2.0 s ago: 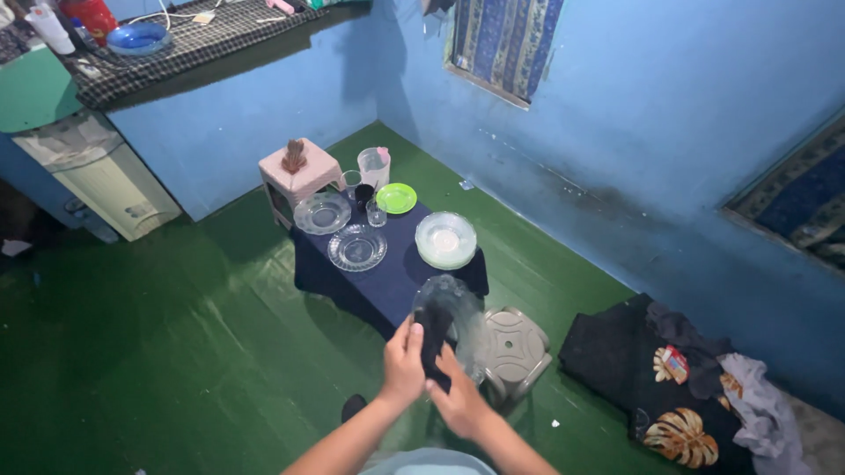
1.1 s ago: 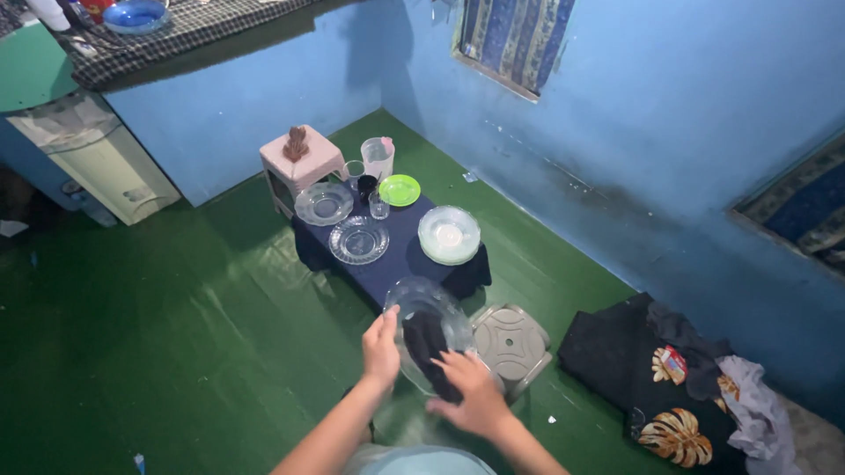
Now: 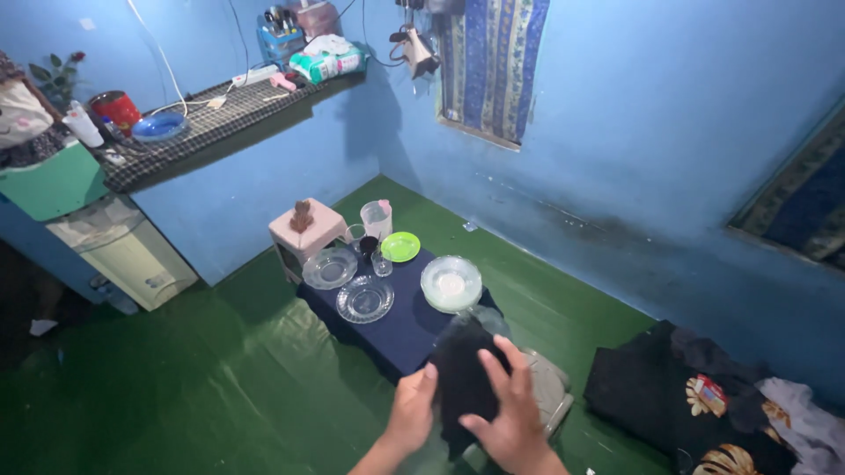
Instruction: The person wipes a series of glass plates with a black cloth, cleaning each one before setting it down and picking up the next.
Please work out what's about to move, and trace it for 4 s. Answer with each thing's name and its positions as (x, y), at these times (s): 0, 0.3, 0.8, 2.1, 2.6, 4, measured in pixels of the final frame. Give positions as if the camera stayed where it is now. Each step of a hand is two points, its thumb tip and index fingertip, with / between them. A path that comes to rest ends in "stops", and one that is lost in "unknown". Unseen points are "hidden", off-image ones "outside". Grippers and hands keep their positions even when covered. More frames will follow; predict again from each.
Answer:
black cloth: (465, 376) (492, 365) (464, 386) (543, 451) (557, 431) (295, 397)
clear scalloped glass plate: (469, 376) (469, 377) (461, 379) (487, 395) (492, 400) (291, 392)
left hand: (431, 366)/(457, 374) (433, 363)/(465, 366) (438, 365)/(457, 383) (484, 456)/(499, 423) (434, 408)/(427, 371) (252, 407)/(269, 390)
right hand: (459, 419)/(486, 351) (490, 354)/(502, 317) (452, 381)/(463, 333) (557, 391)/(508, 380) (545, 419)/(536, 399) (290, 435)/(294, 391)

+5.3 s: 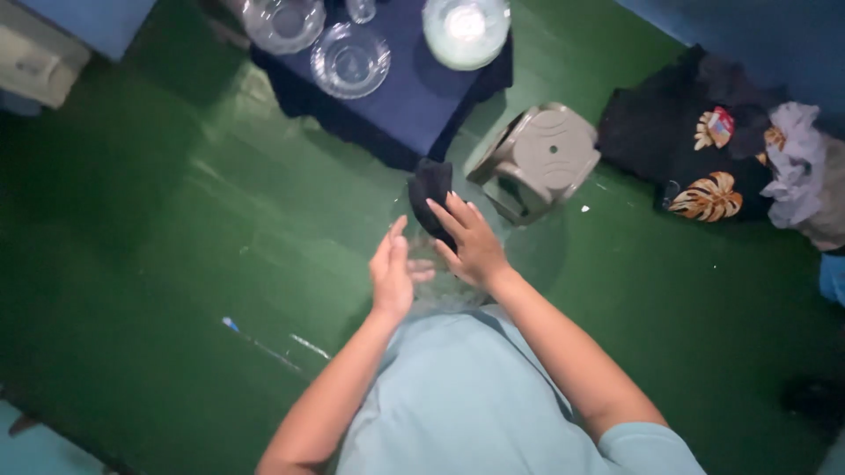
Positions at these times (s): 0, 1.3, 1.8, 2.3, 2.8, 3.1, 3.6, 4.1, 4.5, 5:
black cloth: (433, 201) (519, 162) (494, 143) (497, 130) (505, 146) (506, 157) (577, 94) (560, 183) (551, 240) (469, 276)
clear scalloped glass plate: (444, 251) (414, 112) (415, 112) (407, 104) stops
patterned glass plate: (466, 24) (466, 24) (466, 24) (466, 24) (466, 24) (467, 1) outside (551, 237) (603, 277) (392, 408)
left hand: (396, 238)/(402, 220) (392, 135)/(391, 128) (389, 135)/(383, 122) (425, 91)/(420, 69) (448, 64)/(457, 47) (452, 61)/(457, 49) (474, 20)/(482, 26) (506, 184)/(521, 202) (491, 204)/(525, 210) (372, 280)/(426, 254)
right hand: (435, 243)/(431, 201) (511, 176)/(521, 161) (486, 155)/(499, 141) (490, 142)/(502, 129) (499, 157)/(507, 147) (507, 167)/(513, 156) (541, 138)/(580, 107) (517, 222)/(558, 171) (524, 284)/(559, 240) (456, 293)/(498, 220)

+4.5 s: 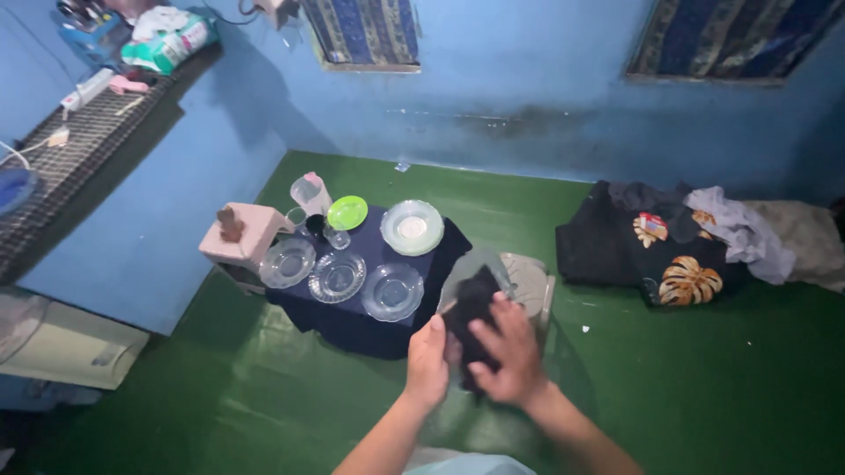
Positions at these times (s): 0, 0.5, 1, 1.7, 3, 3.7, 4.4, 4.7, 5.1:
black cloth: (475, 321) (415, 346) (269, 466) (244, 466) (284, 455) (271, 457) outside (253, 462) (272, 458)
patterned glass plate: (475, 310) (350, 402) outside outside outside outside outside outside outside
left hand: (435, 313)/(466, 315) (361, 377)/(398, 356) (235, 460)/(285, 425) (252, 470)/outside outside/(284, 445) outside/(284, 472) (191, 470)/(245, 434) outside/(285, 456) outside/(294, 466)
right hand: (473, 360)/(478, 318) (410, 358)/(421, 306) outside/(270, 460) outside/(241, 448) (275, 467)/(292, 413) (253, 468)/(272, 404) outside/(268, 462) outside/(252, 440) outside/(266, 418)

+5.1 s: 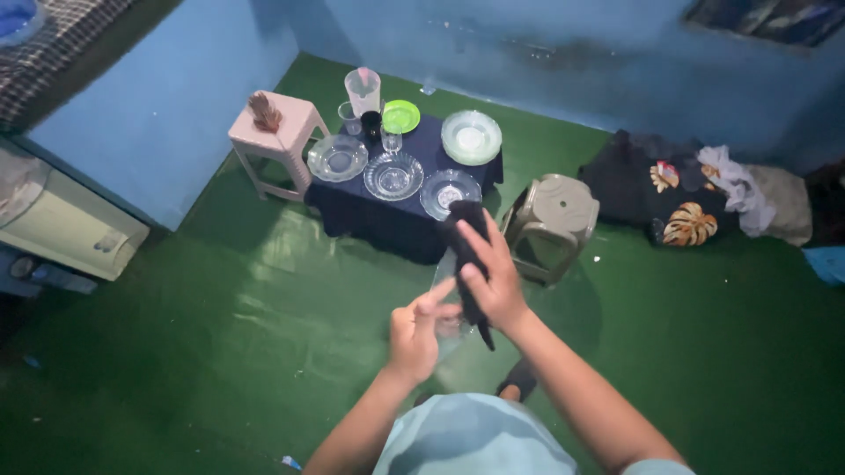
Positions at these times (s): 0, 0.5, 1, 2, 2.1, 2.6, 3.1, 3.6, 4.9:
black cloth: (469, 261) (445, 288) (447, 270) (531, 195) (545, 205) (594, 187) (606, 188) (545, 175) (484, 143)
patterned glass plate: (454, 301) (431, 295) (438, 284) (513, 219) (530, 214) (570, 217) (576, 207) (534, 201) (480, 161)
left hand: (424, 308)/(447, 292) (404, 281)/(430, 274) (416, 280)/(440, 282) (491, 212)/(499, 206) (499, 206)/(517, 202) (550, 212)/(564, 208) (558, 203)/(572, 200) (513, 184)/(525, 196) (463, 139)/(478, 149)
right hand: (458, 276)/(458, 230) (443, 298)/(446, 255) (446, 299)/(449, 251) (541, 219)/(537, 184) (555, 231)/(553, 190) (592, 188)/(581, 155) (603, 192)/(599, 165) (544, 195)/(546, 160) (482, 157)/(489, 129)

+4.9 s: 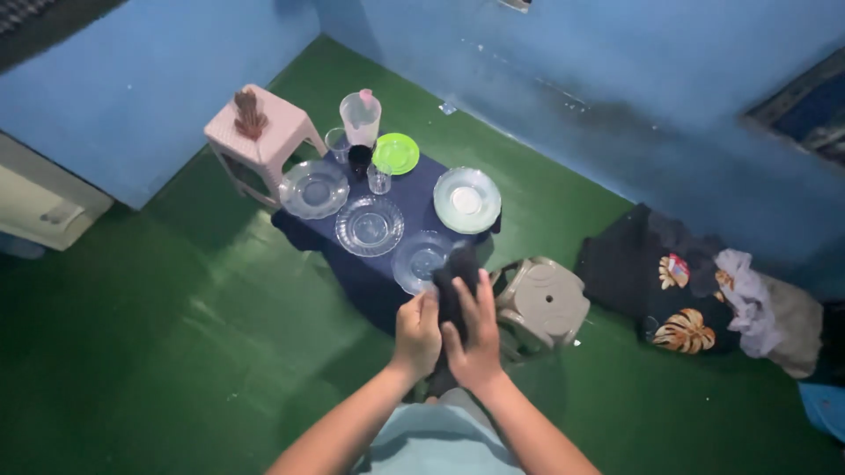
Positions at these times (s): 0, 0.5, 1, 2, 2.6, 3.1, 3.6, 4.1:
black cloth: (456, 297) (463, 292) (464, 307) (507, 311) (632, 337) (696, 404) (652, 448) (572, 360)
patterned glass plate: (446, 317) (458, 312) (445, 325) (459, 283) (611, 368) (669, 408) (608, 444) (525, 399)
left hand: (431, 288)/(450, 295) (434, 286)/(460, 298) (423, 317)/(442, 318) (411, 287)/(448, 281) (614, 365)/(612, 373) (634, 410)/(652, 392) (601, 437)/(601, 444) (505, 398)/(519, 384)
right hand: (449, 317)/(467, 278) (447, 333)/(457, 295) (456, 344)/(469, 295) (495, 341)/(518, 300) (624, 361)/(631, 300) (689, 448)/(688, 385) outside/(655, 444) (574, 377)/(569, 324)

